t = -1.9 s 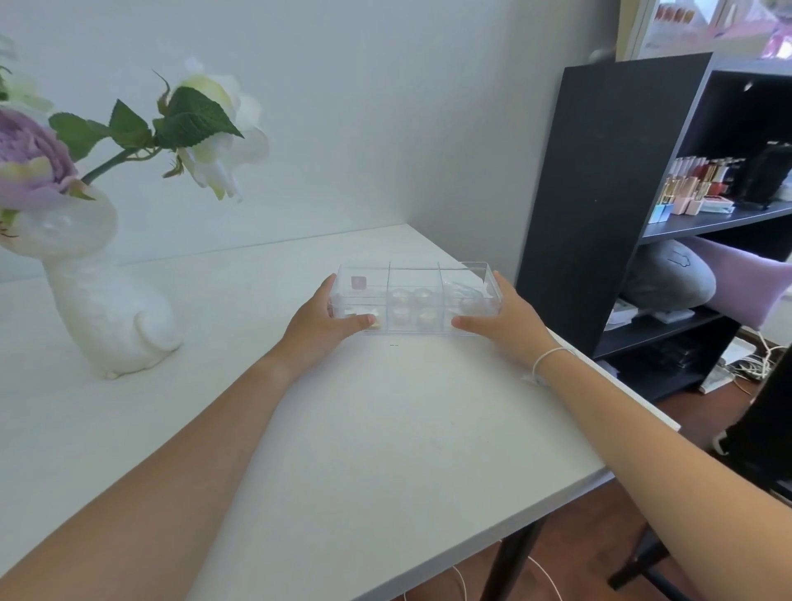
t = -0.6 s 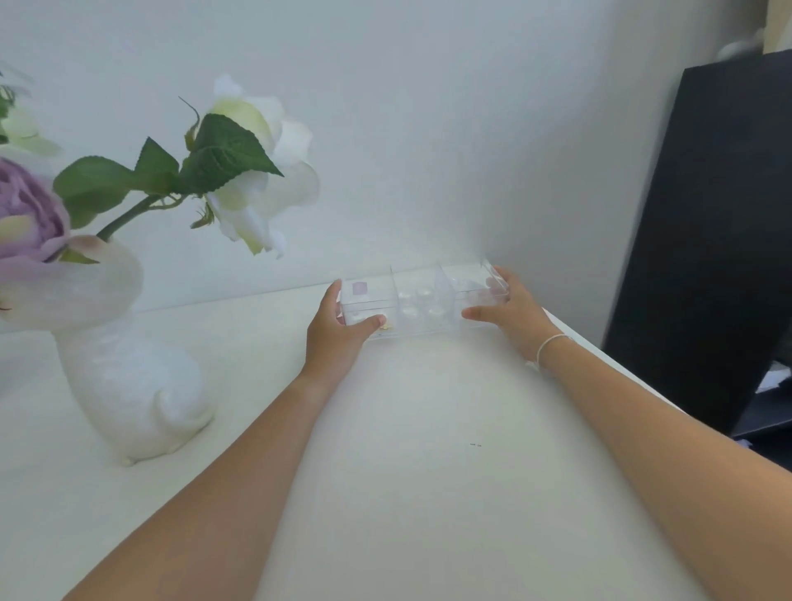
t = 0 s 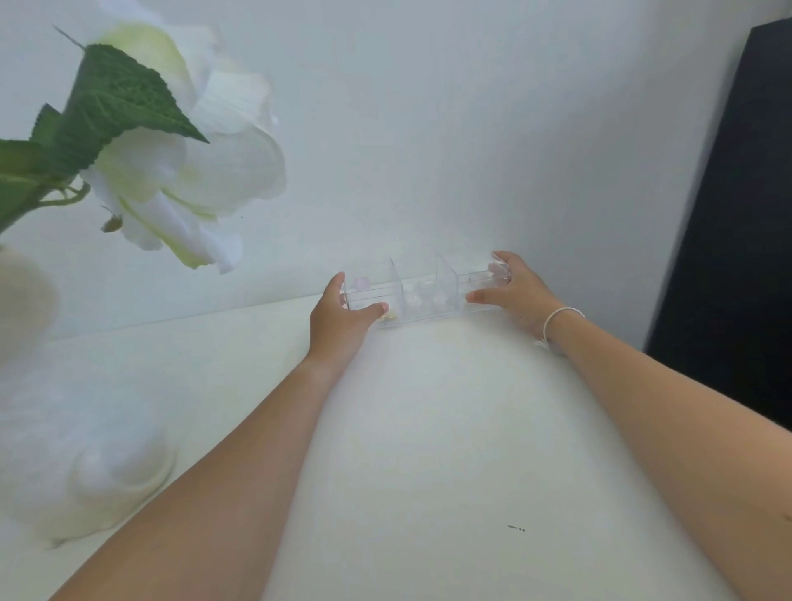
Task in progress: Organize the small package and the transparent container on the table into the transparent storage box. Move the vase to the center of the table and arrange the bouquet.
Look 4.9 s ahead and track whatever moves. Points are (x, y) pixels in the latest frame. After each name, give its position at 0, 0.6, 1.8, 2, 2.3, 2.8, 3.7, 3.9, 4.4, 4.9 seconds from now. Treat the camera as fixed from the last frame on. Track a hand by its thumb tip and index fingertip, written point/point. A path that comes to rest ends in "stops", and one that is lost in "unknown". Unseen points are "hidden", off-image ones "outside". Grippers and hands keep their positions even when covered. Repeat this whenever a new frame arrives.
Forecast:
white cat-shaped vase with flowers: (62, 427) (62, 427) (62, 427) (62, 427) (62, 427) (62, 427) (89, 381) (109, 358) (159, 315) (169, 305)
white rose with dark green leaf: (179, 136) (179, 136) (179, 136) (179, 136) (179, 136) (179, 136) (168, 134) (183, 132) (228, 140) (217, 143)
left hand: (385, 301)/(343, 269) (381, 300)/(340, 271) (219, 508)/(205, 419) (35, 600)/(43, 511) outside outside (39, 429)/(56, 361) (72, 404)/(80, 341) (132, 348)/(132, 305) (152, 330)/(143, 297)
right hand: (467, 293)/(492, 251) (462, 295)/(486, 254) (349, 409)/(377, 333) (230, 486)/(273, 387) (25, 566)/(93, 441) outside/(74, 389) (89, 431)/(115, 357) (114, 404)/(125, 342) (170, 351)/(178, 301) (195, 335)/(187, 293)

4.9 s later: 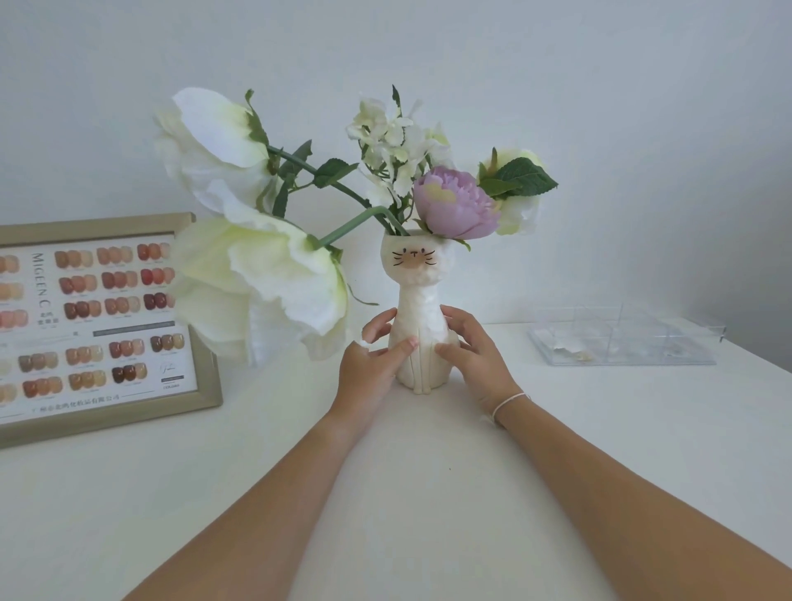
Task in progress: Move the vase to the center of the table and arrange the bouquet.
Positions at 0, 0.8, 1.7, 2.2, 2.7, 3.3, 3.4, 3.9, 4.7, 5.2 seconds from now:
large open white rose: (257, 285) (257, 286) (271, 283) (300, 232) (305, 61) (282, 22) (268, 20) (337, 116) (357, 175) (367, 198)
white rose with dark green leaf: (512, 191) (514, 191) (525, 176) stops
left hand: (418, 338)/(405, 308) (418, 339)/(398, 309) (365, 374)/(278, 289) (342, 260)/(228, 152) (336, 55)/outside (294, 13)/outside (279, 12)/outside (356, 119)/(323, 44) (389, 185)/(347, 172) (398, 216)/(364, 193)
right hand: (436, 347)/(434, 309) (436, 346)/(438, 308) (479, 373)/(486, 329) (462, 373)/(475, 336) (426, 362)/(444, 323) (431, 367)/(442, 329) stops

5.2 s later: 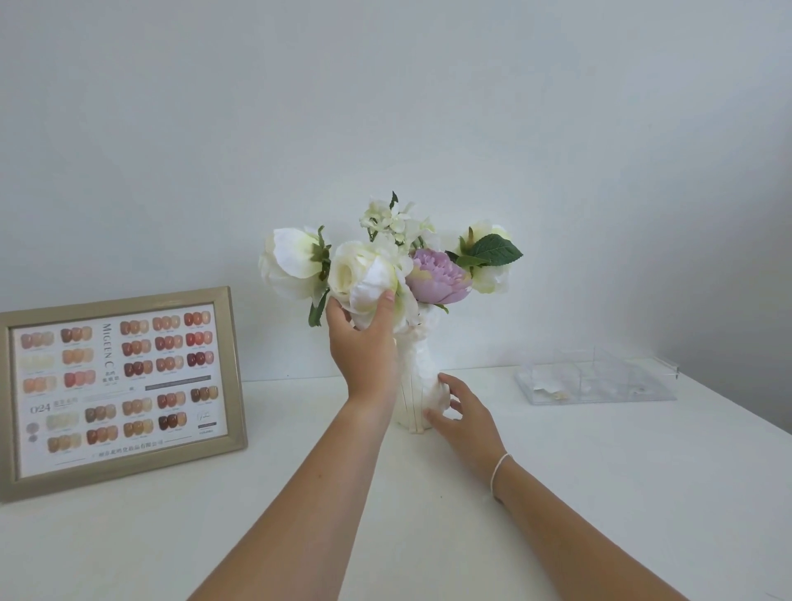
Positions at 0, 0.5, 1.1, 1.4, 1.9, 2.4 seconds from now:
white rose with green sepals: (292, 261) (292, 261) (292, 261) (298, 250) (296, 254) (333, 253)
white rose with dark green leaf: (485, 257) (485, 257) (485, 257) (471, 251) (455, 252) (454, 251)
left hand: (391, 292)/(365, 279) (364, 301)/(318, 289) (282, 271)/(276, 265) (289, 263)/(293, 248) (275, 265)/(274, 261) (307, 263)/(332, 255)
right hand: (425, 411)/(433, 376) (436, 395)/(449, 367) (541, 254)/(517, 268) (531, 239)/(493, 246) (487, 256)/(456, 262) (481, 254)/(458, 260)

